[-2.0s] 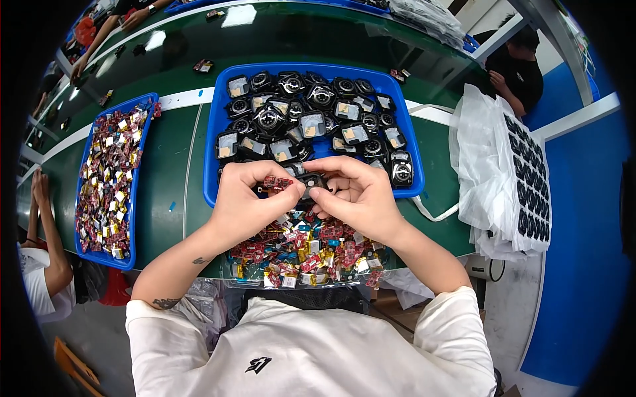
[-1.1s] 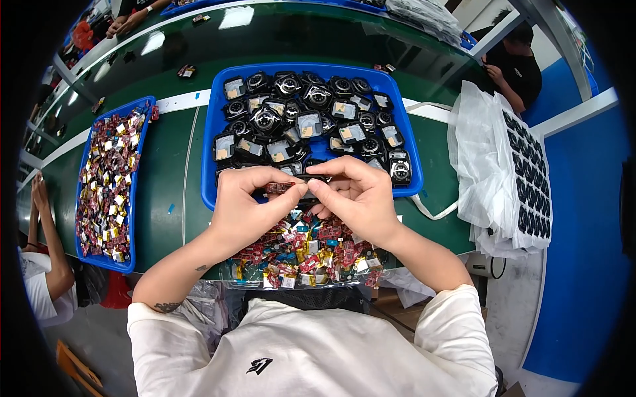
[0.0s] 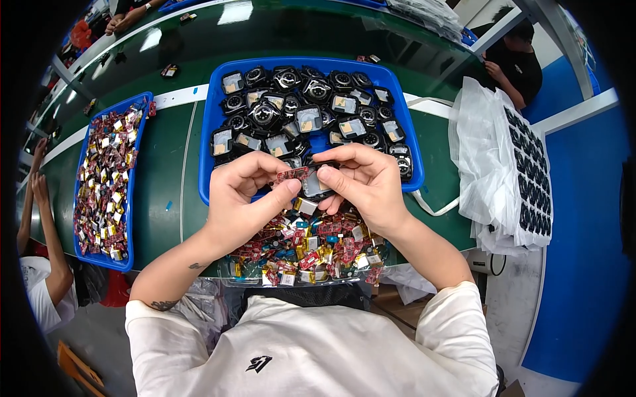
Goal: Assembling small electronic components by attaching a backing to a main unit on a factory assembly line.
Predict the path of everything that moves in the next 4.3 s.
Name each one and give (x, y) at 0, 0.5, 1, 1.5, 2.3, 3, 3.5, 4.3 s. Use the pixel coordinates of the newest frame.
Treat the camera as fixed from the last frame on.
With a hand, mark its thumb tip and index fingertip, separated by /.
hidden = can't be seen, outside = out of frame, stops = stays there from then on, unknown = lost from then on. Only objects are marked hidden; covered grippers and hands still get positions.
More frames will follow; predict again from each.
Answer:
black watch case: (317, 184) (316, 185) (324, 172) (329, 176) (349, 132) (436, 88) (426, 73) (426, 73)
red circuit board with battery: (292, 176) (291, 176) (311, 183) (315, 180) (342, 130) (435, 88) (425, 72) (425, 72)
left hand: (294, 187)/(291, 177) (294, 185)/(290, 173) (296, 194)/(292, 187) (300, 190)/(300, 187) (284, 168)/(287, 141) (283, 161)/(292, 136) (297, 181)/(304, 174) (325, 214)/(325, 209)
right hand: (323, 175)/(315, 160) (319, 180)/(314, 165) (322, 173)/(320, 146) (321, 185)/(323, 170) (349, 141)/(342, 130) (430, 91)/(438, 88) (346, 210)/(340, 202) (344, 217)/(350, 210)

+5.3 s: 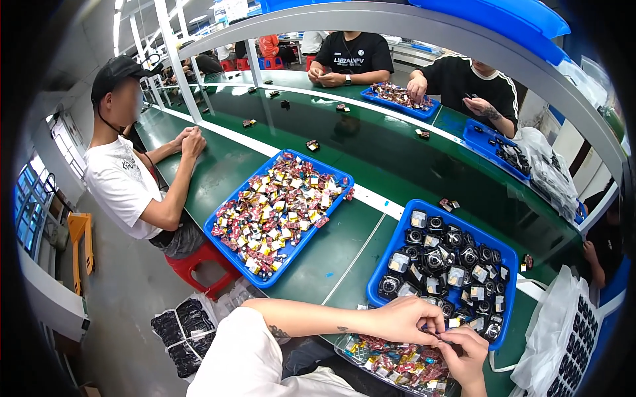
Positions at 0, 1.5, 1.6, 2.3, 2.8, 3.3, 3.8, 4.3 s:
black watch case: (493, 331) (493, 331) (492, 331) (473, 326) (441, 322) (442, 327) (444, 327) (457, 325)
red circuit board with battery: (437, 335) (441, 312) (441, 312) (442, 316) (434, 315) (435, 318) (434, 318) (455, 316)
left hand: (432, 339)/(439, 326) (428, 319)/(426, 319) (428, 318)/(426, 319) (427, 322)/(427, 323) (426, 322)/(422, 321) (426, 323)/(421, 322) (426, 324)/(420, 324) (434, 317)/(436, 309)
right hand: (438, 345)/(445, 337) (454, 330)/(465, 319) (460, 326)/(471, 317) (457, 333)/(462, 321) (434, 328)/(437, 312) (429, 333)/(432, 315) (434, 328)/(431, 314) (453, 323)/(452, 307)

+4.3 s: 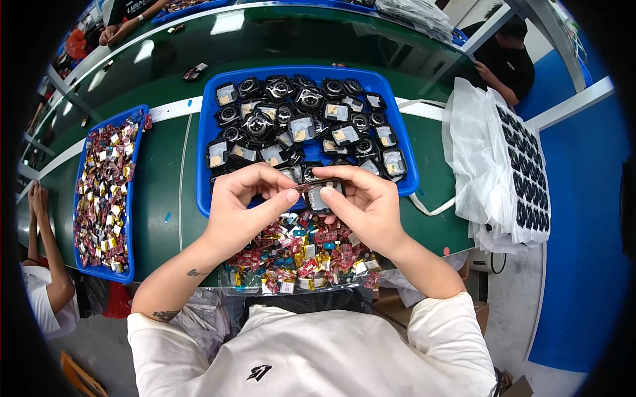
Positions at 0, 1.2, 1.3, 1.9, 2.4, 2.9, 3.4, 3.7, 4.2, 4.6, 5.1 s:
black watch case: (323, 196) (333, 206) (336, 208) (342, 207) (412, 78) (405, 79) stops
red circuit board with battery: (296, 189) (333, 216) (336, 220) (332, 211) (410, 75) (403, 75) stops
red circuit board with battery: hidden hidden hidden hidden hidden hidden hidden (331, 195) (318, 213) (311, 205) (304, 192)
left hand: (294, 197)/(292, 185) (302, 226)/(299, 220) (305, 231)/(300, 225) (302, 211)/(286, 209) (271, 171)/(269, 164) (284, 183)/(264, 198) (289, 191)/(269, 198) (296, 200)/(288, 191) (305, 221)/(302, 213) (299, 214)/(299, 204) (292, 203)/(289, 184)
right hand: (327, 191)/(314, 172) (331, 204)/(329, 197) (330, 207)/(328, 199) (322, 208)/(326, 191) (416, 73)/(417, 74) (369, 128)/(367, 115) (337, 218)/(321, 214) (331, 207)/(321, 182) (320, 230)/(321, 210) (321, 208)/(327, 199) (323, 199)/(317, 183)

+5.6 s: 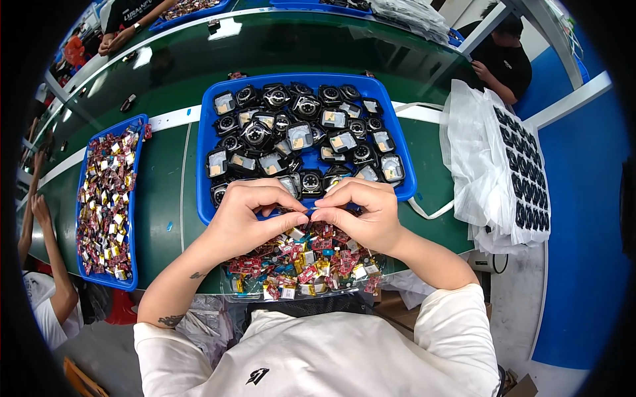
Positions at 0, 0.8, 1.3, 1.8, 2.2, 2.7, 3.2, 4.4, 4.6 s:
black watch case: (342, 142) (342, 142) (342, 142) (341, 142) (357, 139) (306, 198) (304, 204) (328, 208) (331, 217)
red circuit board with battery: (308, 210) (300, 216) (292, 202) (289, 202) (289, 202) (269, 212) (270, 211) (313, 214) (311, 224)
left hand: (301, 221)/(301, 210) (299, 219)/(300, 212) (289, 206)/(288, 202) (288, 206)/(285, 205) (288, 204)/(286, 203) (291, 209)/(288, 207) (291, 208)/(288, 207) (304, 220)/(295, 217) (303, 219)/(280, 220)
right hand: (319, 214)/(321, 205) (318, 216)/(317, 214) (324, 203)/(311, 183) (347, 151)/(351, 149) (347, 141)/(361, 135) (313, 205)/(300, 182) (309, 211)/(294, 190) (318, 217)/(323, 201) (314, 222)/(317, 205)

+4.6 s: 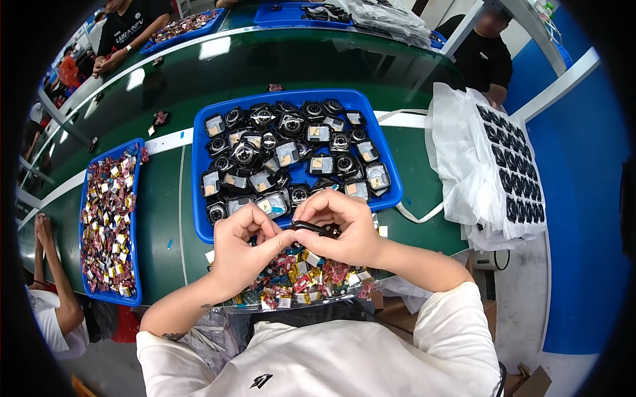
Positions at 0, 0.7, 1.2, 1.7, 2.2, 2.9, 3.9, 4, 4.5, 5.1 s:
black watch case: (314, 228) (400, 96) (368, 91) stops
red circuit board with battery: (295, 236) (396, 94) (368, 89) stops
red circuit board with battery: (329, 204) (329, 204) (329, 204) (329, 210) (313, 218) (299, 225) (298, 216) (298, 223) (295, 233) (294, 237)
left hand: (292, 232)/(271, 234) (282, 205)/(275, 212) (277, 205)/(259, 220) (284, 222)/(269, 229) (293, 240)/(286, 227) (292, 235)/(287, 222) (285, 225)/(285, 214) (287, 227)/(286, 217) (291, 235)/(288, 230) (292, 240)/(291, 234)
right hand: (302, 234)/(303, 218) (399, 86)/(402, 93) (350, 140)/(348, 138) (340, 225)/(335, 217) (312, 228)/(308, 193) (313, 229)/(320, 222) (311, 221)/(305, 211) (311, 224)/(307, 215) (309, 237)/(306, 234) (309, 241)/(309, 240)

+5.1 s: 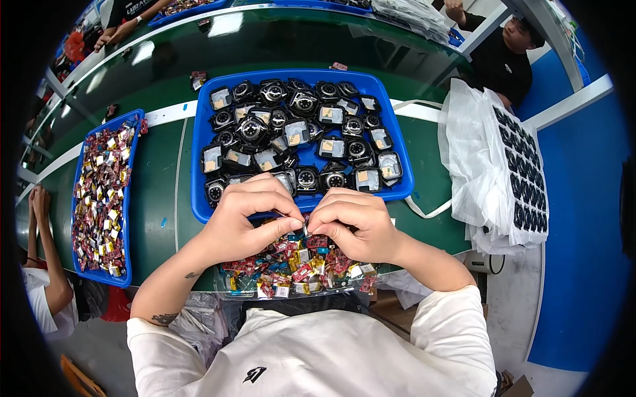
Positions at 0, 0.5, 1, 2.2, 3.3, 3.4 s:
black watch case: (368, 179) (368, 179) (352, 182) (315, 189) stops
red circuit board with battery: (298, 222) (275, 191) (278, 192) (269, 182) (265, 178) (265, 177)
left hand: (297, 226)/(296, 219) (280, 196)/(282, 192) (283, 195)/(285, 191) (273, 179)/(273, 180) (265, 182)/(266, 181) (263, 182)/(264, 181)
right hand: (315, 227)/(316, 227) (327, 219)/(326, 220) (341, 185)/(350, 175) (323, 199)/(318, 166) (327, 193)/(318, 166) (327, 193)/(318, 166)

